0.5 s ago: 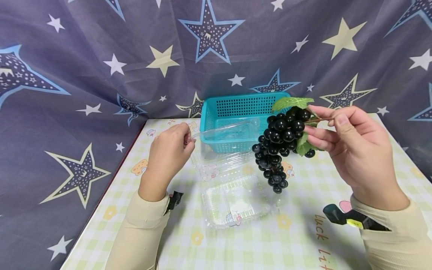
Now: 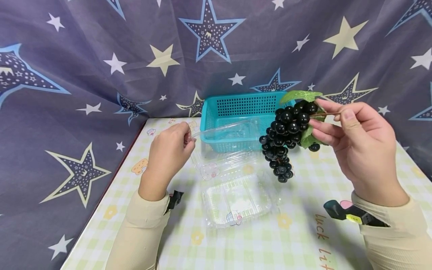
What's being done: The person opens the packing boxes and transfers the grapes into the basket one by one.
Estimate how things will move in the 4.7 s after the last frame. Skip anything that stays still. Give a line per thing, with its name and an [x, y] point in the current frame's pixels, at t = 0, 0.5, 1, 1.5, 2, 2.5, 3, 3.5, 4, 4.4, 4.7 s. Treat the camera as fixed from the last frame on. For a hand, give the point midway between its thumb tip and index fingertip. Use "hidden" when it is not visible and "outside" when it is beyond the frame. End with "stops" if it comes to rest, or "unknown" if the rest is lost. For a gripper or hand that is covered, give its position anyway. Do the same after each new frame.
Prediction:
bunch of black grapes with green leaves: [288, 133] [289, 130] [292, 119] [297, 106] [296, 88] [288, 85] [274, 99] [264, 109] [256, 115] [252, 120] [248, 122]
right hand: [331, 117] [332, 114] [337, 102] [344, 84] [342, 62] [325, 60] [301, 74] [283, 91] [272, 103] [266, 109] [261, 113]

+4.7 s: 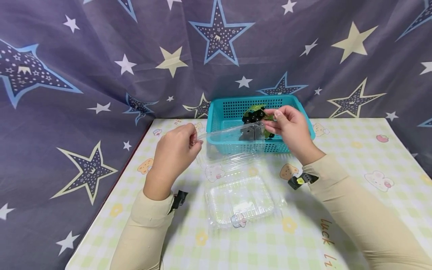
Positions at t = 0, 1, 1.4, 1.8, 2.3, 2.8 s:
right hand: [268, 115] [259, 125] [262, 129] [268, 129] [273, 133] unknown

